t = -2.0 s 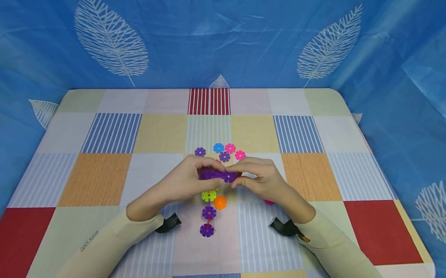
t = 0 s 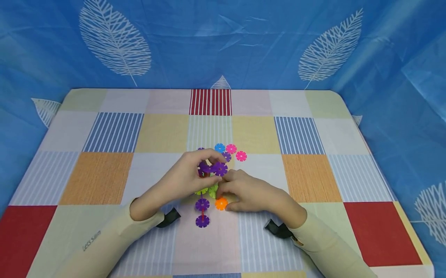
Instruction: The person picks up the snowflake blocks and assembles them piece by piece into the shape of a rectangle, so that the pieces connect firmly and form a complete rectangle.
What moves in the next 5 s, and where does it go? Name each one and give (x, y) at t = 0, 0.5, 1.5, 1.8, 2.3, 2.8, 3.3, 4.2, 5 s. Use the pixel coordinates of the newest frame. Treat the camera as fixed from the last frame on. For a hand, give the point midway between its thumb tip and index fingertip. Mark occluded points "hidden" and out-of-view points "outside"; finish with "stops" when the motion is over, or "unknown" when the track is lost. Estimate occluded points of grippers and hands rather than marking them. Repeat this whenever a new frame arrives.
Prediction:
multicolored snowflake block assembly: (203, 189) (204, 190) (207, 192) (209, 193) (211, 196) (214, 196) (214, 191) (228, 187) (229, 189)
orange snowflake block: (221, 204) (223, 204) (232, 195) stops
right hand: (224, 206) (224, 207) (230, 193) (236, 172) (226, 174) (223, 179) (224, 178) (233, 170) (233, 171)

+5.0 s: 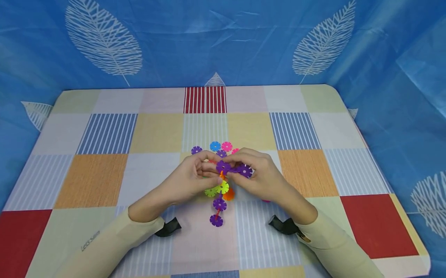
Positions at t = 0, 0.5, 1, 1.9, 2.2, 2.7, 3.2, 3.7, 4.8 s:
multicolored snowflake block assembly: (223, 188) (222, 187) (221, 187) (218, 190) (217, 188) (214, 186) (212, 189) (211, 190) (207, 192)
right hand: (226, 169) (225, 170) (224, 171) (233, 172) (230, 172) (231, 168) (229, 166) (229, 170) (228, 196)

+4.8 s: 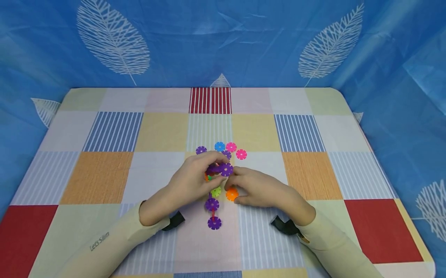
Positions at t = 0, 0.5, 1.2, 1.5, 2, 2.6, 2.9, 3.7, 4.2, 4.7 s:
orange snowflake block: (232, 195) (238, 181) (241, 170) (242, 170) (240, 170) (240, 171) (242, 173) (240, 172) (237, 170) (236, 170)
right hand: (232, 196) (239, 184) (244, 176) (246, 174) (243, 172) (246, 171) (247, 174) (242, 173) stops

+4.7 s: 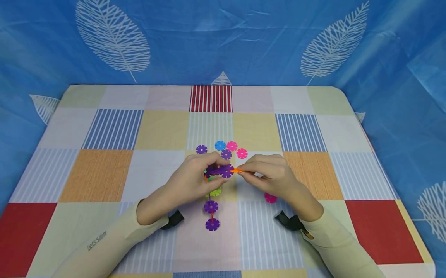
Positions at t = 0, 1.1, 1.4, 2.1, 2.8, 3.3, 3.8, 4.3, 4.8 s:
multicolored snowflake block assembly: (211, 193) (205, 195) (204, 195) stops
orange snowflake block: (236, 171) (228, 170) (227, 169) (229, 170) (228, 170) (228, 170) (228, 171) (230, 170) (230, 175)
pink snowflake block: (270, 198) (270, 198) (270, 198) (270, 196) (255, 177) (244, 170) (239, 168) (240, 171) (239, 175)
right hand: (241, 174) (252, 173) (265, 192) (272, 198) (258, 177) (249, 169) (243, 167) (242, 172) (241, 176)

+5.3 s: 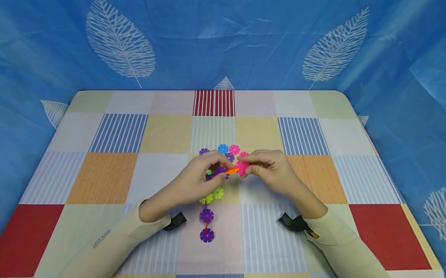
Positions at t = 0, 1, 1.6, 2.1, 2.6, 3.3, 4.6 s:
multicolored snowflake block assembly: (207, 198) (197, 209) (197, 209) (195, 208) (196, 204) (214, 200) (221, 209)
orange snowflake block: (232, 171) (221, 184) (219, 181) (219, 180) (215, 177) (212, 172) (210, 186)
pink snowflake block: (242, 168) (227, 180) (225, 177) (225, 176) (221, 173) (214, 163) (209, 175)
left hand: (231, 173) (225, 180) (224, 177) (223, 176) (219, 174) (217, 164) (211, 179)
right hand: (243, 167) (235, 191) (207, 253) (202, 260) (219, 246) (252, 217) (246, 160)

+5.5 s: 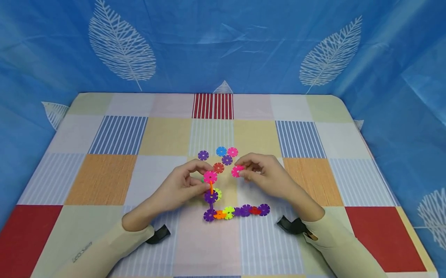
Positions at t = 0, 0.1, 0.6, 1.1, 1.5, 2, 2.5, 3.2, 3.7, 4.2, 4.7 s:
orange snowflake block: (211, 187) (212, 188) (215, 193) (215, 197) (217, 199) (211, 195) (209, 195) (209, 194) (210, 194) (212, 195) (212, 198)
pink snowflake block: (210, 177) (211, 178) (213, 182) (214, 186) (215, 189) (210, 186) (207, 184) (208, 184) (209, 183) (210, 184) (210, 187)
pink snowflake block: (238, 171) (235, 175) (223, 181) (222, 184) (222, 187) (221, 185) (219, 184) (219, 183) (220, 182) (222, 183) (221, 186)
pink snowflake block: (233, 152) (233, 152) (233, 152) (233, 152) (233, 152) (233, 152) (232, 152) (237, 158) (240, 163) (235, 182) (233, 183)
left hand: (212, 181) (213, 181) (215, 186) (215, 190) (217, 192) (213, 189) (211, 188) (211, 188) (212, 187) (212, 188) (212, 192)
right hand: (239, 171) (236, 178) (229, 183) (228, 189) (227, 192) (234, 175) (235, 153) (238, 159) (242, 165) (238, 187) (236, 189)

